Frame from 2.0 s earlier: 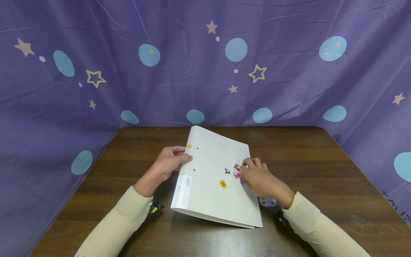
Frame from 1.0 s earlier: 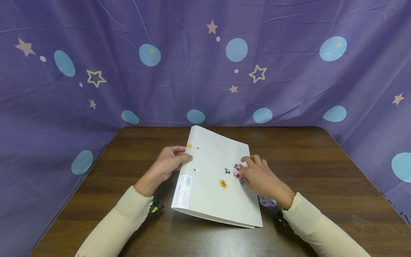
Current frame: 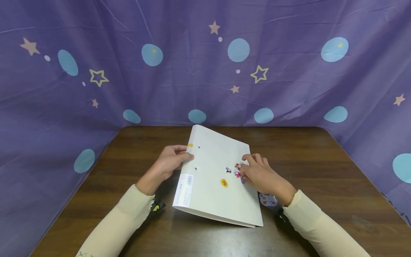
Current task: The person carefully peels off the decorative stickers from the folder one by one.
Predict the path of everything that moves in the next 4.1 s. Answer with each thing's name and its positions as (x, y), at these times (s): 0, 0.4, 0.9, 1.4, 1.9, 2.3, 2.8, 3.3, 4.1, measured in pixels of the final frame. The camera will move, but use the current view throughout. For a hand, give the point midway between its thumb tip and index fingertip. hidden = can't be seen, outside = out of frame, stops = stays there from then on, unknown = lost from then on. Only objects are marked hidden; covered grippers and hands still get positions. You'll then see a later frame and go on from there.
small blue sticker: (243, 180) (243, 180) (242, 180) (243, 179) (250, 174) (259, 172) (261, 171) (262, 172) hidden
right hand: (239, 178) (238, 177) (237, 176) (241, 176) (252, 177) (260, 177) (263, 170) (252, 167) (236, 168)

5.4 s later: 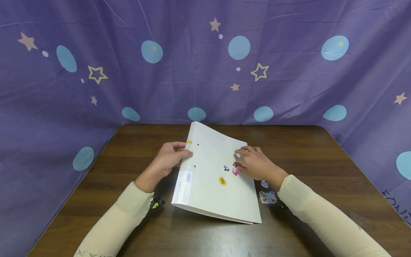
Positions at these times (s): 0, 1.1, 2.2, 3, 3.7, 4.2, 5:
red and green cartoon sticker: (236, 164) (236, 164) (238, 163) (241, 165) (255, 164) (264, 165) (262, 164)
right hand: (232, 166) (233, 166) (236, 166) (238, 166) (253, 165) (261, 166) (259, 166)

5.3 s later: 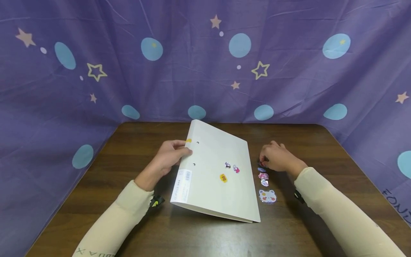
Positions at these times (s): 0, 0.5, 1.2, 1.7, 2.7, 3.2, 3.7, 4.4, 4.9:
pink and white cartoon sticker: (236, 169) (236, 169) (236, 169) (236, 169) (236, 170) (238, 169) (250, 162) (270, 168) (272, 170)
right hand: (258, 164) (248, 163) (235, 170) (232, 171) (233, 168) (237, 169) (250, 161) (269, 167) (270, 170)

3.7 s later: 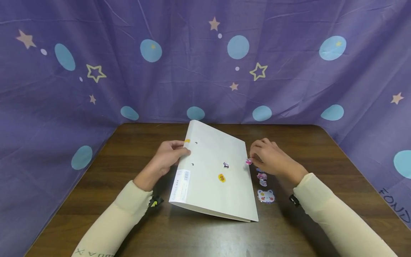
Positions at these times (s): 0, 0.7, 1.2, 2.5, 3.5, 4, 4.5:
pink and white cartoon sticker: (249, 162) (269, 168) stops
right hand: (248, 161) (267, 167) (268, 170) (250, 160) (228, 166) (224, 166) (222, 167)

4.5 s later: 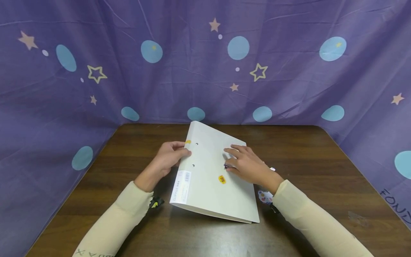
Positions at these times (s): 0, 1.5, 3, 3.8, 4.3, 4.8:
purple and black cartoon sticker: (227, 166) (228, 164) (267, 160) (270, 165) hidden hidden
right hand: (222, 167) (225, 162) (264, 161) (271, 171) (258, 165) (239, 167)

